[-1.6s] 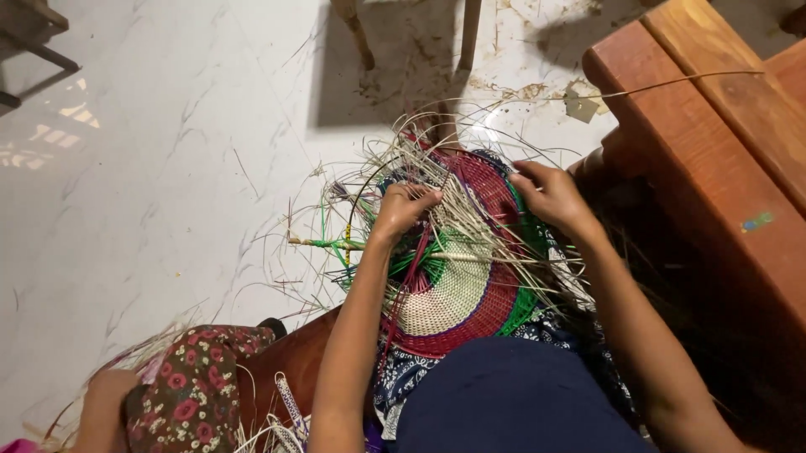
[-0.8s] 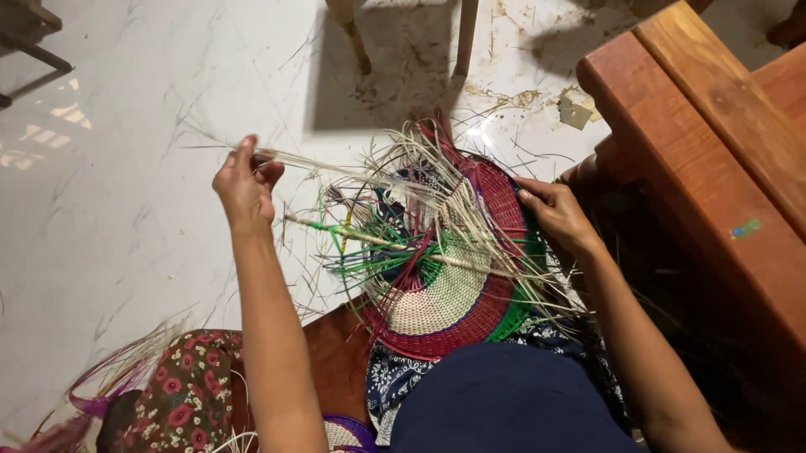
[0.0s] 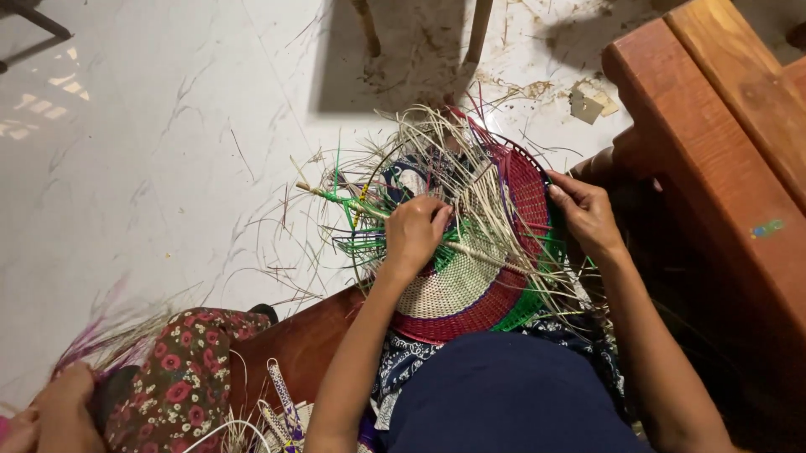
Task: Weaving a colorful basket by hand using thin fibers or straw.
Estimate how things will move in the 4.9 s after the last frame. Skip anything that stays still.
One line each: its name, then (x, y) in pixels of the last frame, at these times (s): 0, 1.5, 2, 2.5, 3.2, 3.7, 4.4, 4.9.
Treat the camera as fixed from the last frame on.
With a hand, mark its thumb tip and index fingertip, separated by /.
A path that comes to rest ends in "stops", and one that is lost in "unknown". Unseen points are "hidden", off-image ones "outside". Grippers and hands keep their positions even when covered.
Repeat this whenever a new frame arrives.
left hand: (451, 210)/(447, 212) (346, 308)/(345, 311) (262, 349)/(274, 344) (387, 211)/(390, 205) (389, 208)/(395, 200) (445, 221)/(440, 221) (430, 227)/(431, 240) (412, 241)/(414, 257)
right hand: (549, 188)/(544, 170) (558, 200)/(554, 183) (566, 195)/(564, 177) (560, 191)/(557, 173) (550, 191)/(544, 173) (552, 192)/(546, 173) (554, 195)/(549, 176) (555, 196)/(550, 179)

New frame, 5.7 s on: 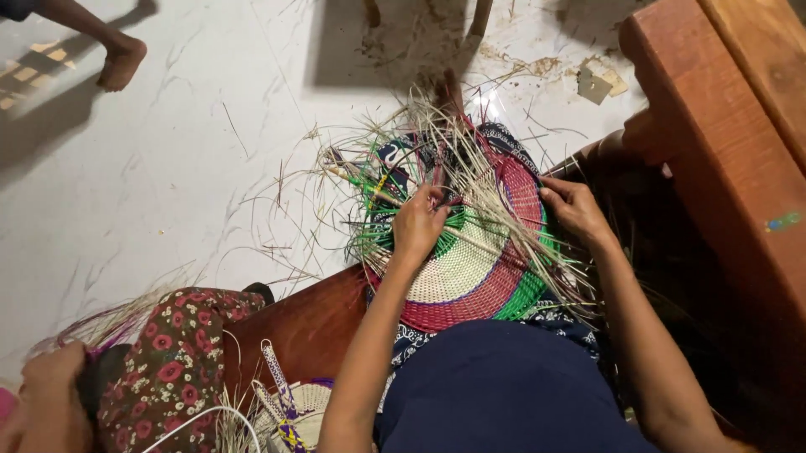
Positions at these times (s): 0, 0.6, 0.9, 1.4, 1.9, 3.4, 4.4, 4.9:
left hand: (449, 214)/(446, 205) (453, 216)/(449, 214) (452, 217)/(449, 217) (469, 215)/(464, 205) (460, 200)/(453, 186) (424, 122)/(428, 106) (434, 144)/(423, 116) (436, 146)/(424, 118)
right hand: (539, 189)/(533, 177) (540, 192)/(532, 180) (541, 193)/(533, 179) (572, 191)/(567, 174) (576, 191)/(570, 175) (558, 142)/(547, 126) (449, 112)/(450, 103) (454, 110)/(456, 103)

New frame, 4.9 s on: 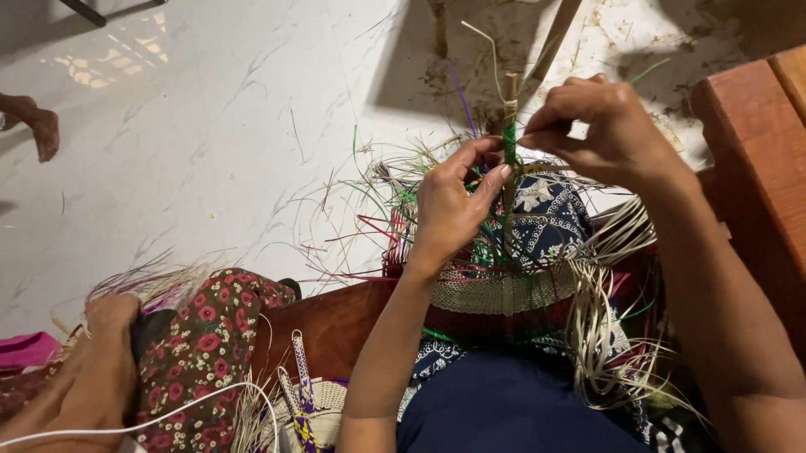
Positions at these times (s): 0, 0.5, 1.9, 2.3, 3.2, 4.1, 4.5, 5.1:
left hand: (505, 172)/(497, 146) (510, 173)/(500, 134) (480, 154)/(495, 152) (468, 156)/(479, 166) (506, 165)/(431, 87) (517, 182)/(507, 140) (518, 186)/(500, 116) (523, 188)/(504, 124)
right hand: (527, 143)/(531, 137) (539, 146)/(539, 138) (519, 156)/(510, 138) (518, 153)/(516, 144) (538, 135)/(540, 138) (545, 140)/(542, 146) (540, 121)/(534, 107) (508, 126)/(507, 151)

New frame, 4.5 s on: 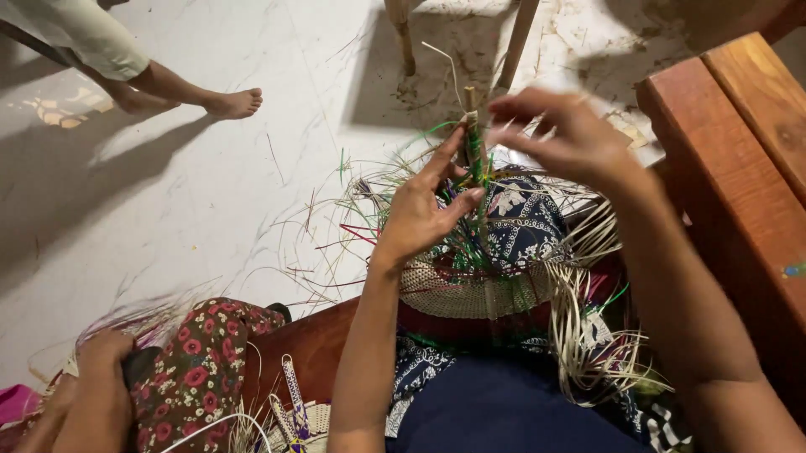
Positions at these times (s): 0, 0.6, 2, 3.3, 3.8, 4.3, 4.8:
left hand: (481, 193)/(457, 128) (487, 194)/(463, 135) (486, 187)/(467, 151) (443, 194)/(444, 187) (463, 202)/(462, 196) (455, 204)/(456, 198) (438, 179)/(442, 177)
right hand: (494, 130)/(488, 118) (465, 137)/(469, 160) (478, 124)/(480, 120) (647, 151)/(633, 99) (480, 202)/(488, 204) (621, 132)/(626, 127) (760, 81)/(738, 27)

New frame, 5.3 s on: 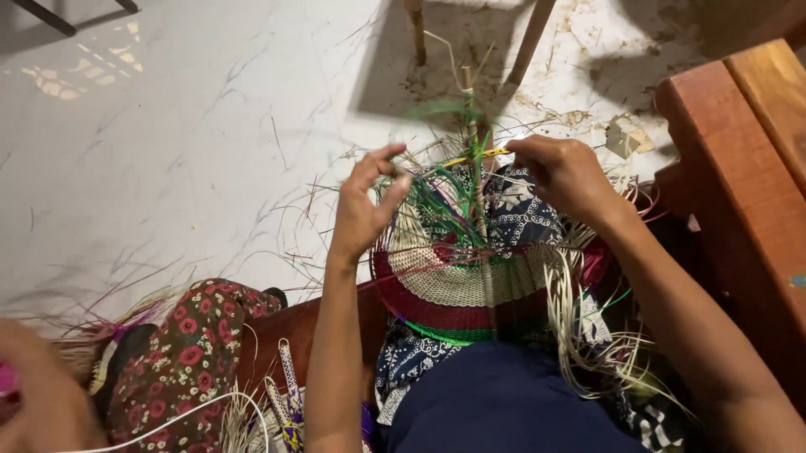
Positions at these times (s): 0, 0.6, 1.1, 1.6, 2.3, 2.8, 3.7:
left hand: (412, 179)/(408, 180) (119, 217)/(85, 284) (437, 187)/(436, 171) (432, 194)/(434, 158) (299, 105)/(224, 65) (438, 166)/(430, 179) (382, 156)/(360, 115)
right hand: (530, 160)/(505, 150) (537, 162)/(508, 151) (527, 161)/(498, 154) (523, 159)/(491, 148) (524, 157)/(500, 152) (518, 162)/(486, 155) (520, 155)/(487, 154)

